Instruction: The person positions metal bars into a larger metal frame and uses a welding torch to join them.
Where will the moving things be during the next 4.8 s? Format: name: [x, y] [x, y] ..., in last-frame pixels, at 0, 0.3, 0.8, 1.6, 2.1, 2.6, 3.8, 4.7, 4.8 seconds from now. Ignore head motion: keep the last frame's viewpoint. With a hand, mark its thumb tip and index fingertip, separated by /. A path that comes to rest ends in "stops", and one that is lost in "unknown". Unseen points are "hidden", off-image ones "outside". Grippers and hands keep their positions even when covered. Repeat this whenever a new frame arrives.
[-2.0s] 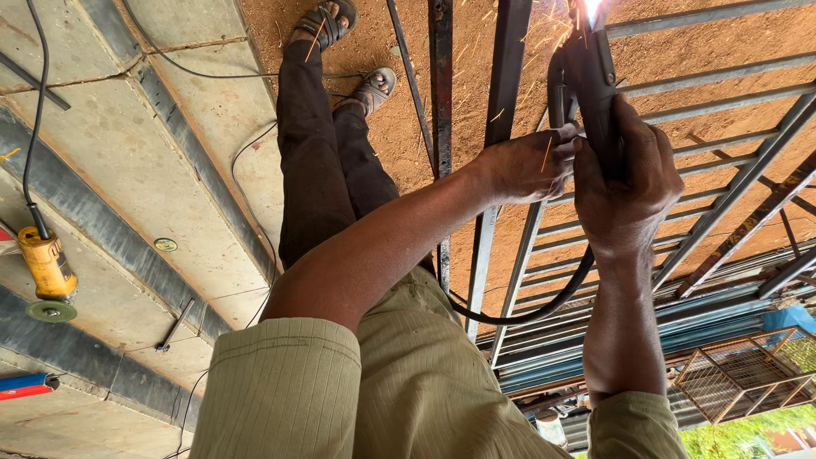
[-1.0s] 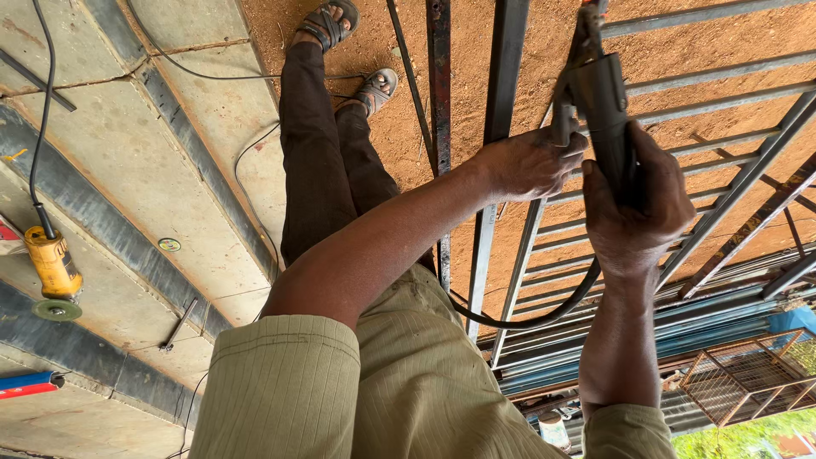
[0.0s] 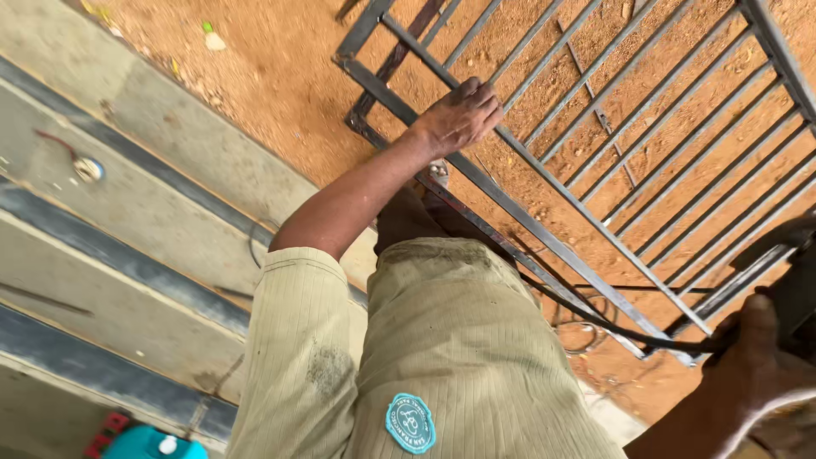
black welding electrode holder: [793, 287] [729, 331] [653, 310] [647, 340] [666, 316] [626, 343] [561, 363] [566, 334] [566, 333]
metal grille panel with parallel bars: [644, 115] [626, 104] [573, 124] stops
left hand: [483, 111]/[493, 98] [468, 102]/[483, 85] [463, 99]/[479, 92] [456, 99]/[464, 92] [439, 92]/[442, 94] [439, 94]/[445, 87] [452, 115]/[470, 96] [421, 117]/[427, 103] [422, 115]/[427, 102]
right hand: [753, 308]/[769, 314] [689, 340]/[709, 349] [629, 322]/[603, 328] [606, 335]/[639, 351] [626, 318]/[663, 324] [603, 339]/[626, 348] [540, 359]/[557, 362] [533, 333]/[561, 333] [534, 329]/[565, 328]

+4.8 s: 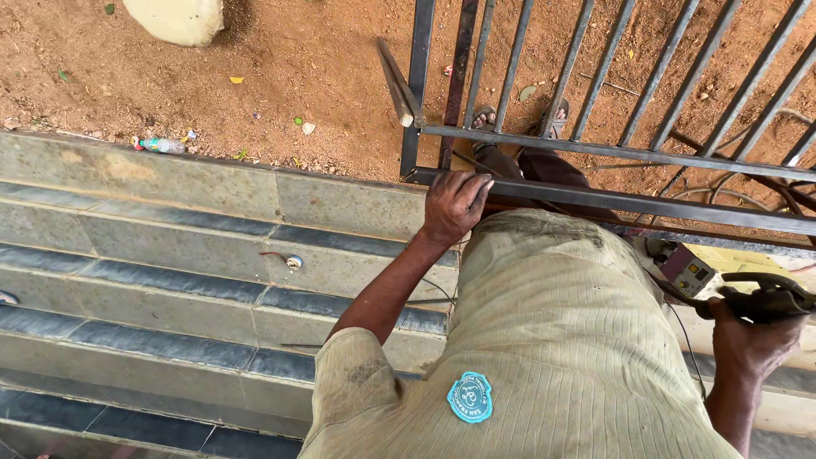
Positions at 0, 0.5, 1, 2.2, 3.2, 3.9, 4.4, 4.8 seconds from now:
black welding electrode holder: [762, 303] [753, 326] [779, 333] outside outside outside outside outside
left hand: [490, 186]/[488, 177] [488, 186]/[487, 175] [497, 186]/[493, 180] [644, 238]/[637, 232] [660, 232]/[652, 224] [646, 224]/[640, 217] [668, 234]/[656, 225] [712, 239]/[696, 229]
right hand: [714, 305]/[759, 299] [702, 320]/[751, 309] [748, 316]/[805, 322] outside outside outside outside outside

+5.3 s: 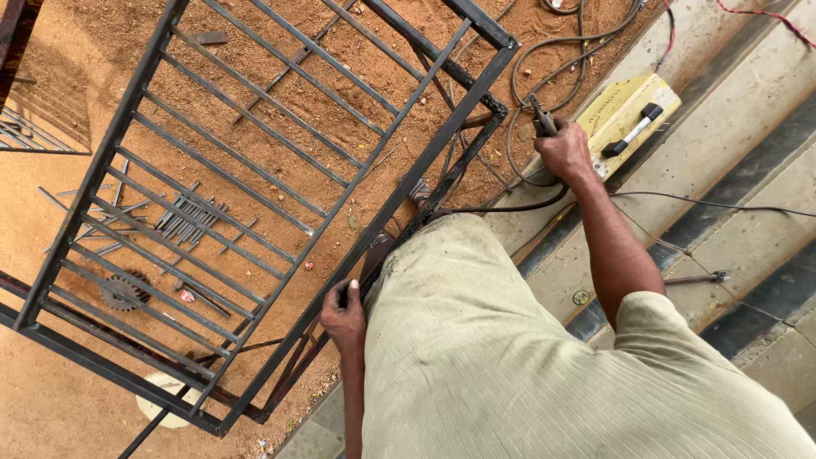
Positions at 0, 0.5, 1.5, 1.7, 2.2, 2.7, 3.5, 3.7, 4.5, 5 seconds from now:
black welding electrode holder: [546, 125] [526, 125] [530, 127] [542, 122] outside [613, 43] [526, 118] [518, 120] [436, 49] [436, 49]
metal grille panel with parallel bars: [242, 185] [242, 185] [242, 185] [242, 185] [242, 185] [242, 185] [242, 185] [242, 185] [257, 183] [275, 147]
left hand: [353, 284]/[348, 283] [354, 286]/[350, 285] [353, 288]/[351, 288] [355, 287]/[352, 287] [357, 283]/[353, 282] [359, 283]/[355, 282] [362, 280]/[358, 280] [357, 281]/[352, 280] [187, 277]/[175, 278] [115, 170]/[83, 151]
right hand: [543, 145]/[543, 133] [537, 146]/[537, 123] [538, 148]/[538, 128] [538, 143]/[541, 129] [678, 17]/outside unknown

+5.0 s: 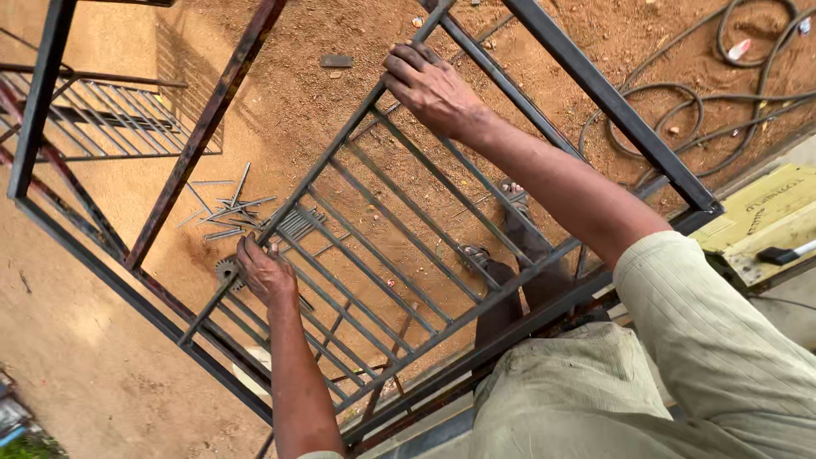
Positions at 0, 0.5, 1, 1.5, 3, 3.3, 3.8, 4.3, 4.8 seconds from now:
metal grille panel with parallel bars: [402, 229] [395, 251] [392, 260] [382, 257] [388, 260] stops
left hand: [273, 254]/[251, 239] [269, 245]/[261, 234] stops
right hand: [401, 90]/[387, 74] [399, 75]/[395, 69] stops

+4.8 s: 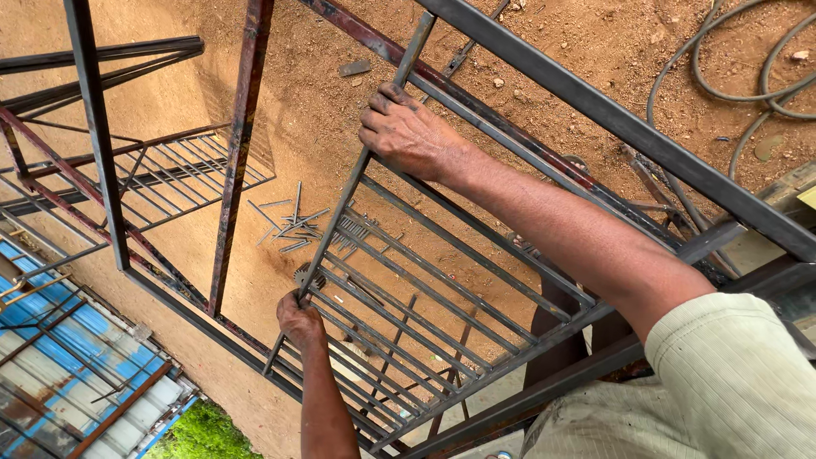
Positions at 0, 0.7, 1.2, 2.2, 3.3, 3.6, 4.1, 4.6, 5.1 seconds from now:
metal grille panel with parallel bars: [425, 291] [423, 292] [424, 292] [424, 292] [425, 291] [429, 287] [428, 281] [423, 289] [413, 340]
left hand: [304, 297]/[301, 296] [304, 297]/[302, 296] [305, 298]/[300, 294] [304, 297]/[301, 294] [305, 296]/[300, 289] [305, 297]/[303, 292] [307, 294]/[304, 288] [312, 296]/[302, 285] [352, 336]/[327, 331]
right hand: [377, 140]/[373, 133] [378, 138]/[376, 133] [374, 142]/[372, 135] [374, 146]/[371, 135] [374, 144]/[365, 134] [377, 142]/[365, 130] [382, 130]/[364, 120] [381, 134]/[357, 125] [423, 197]/[412, 180]

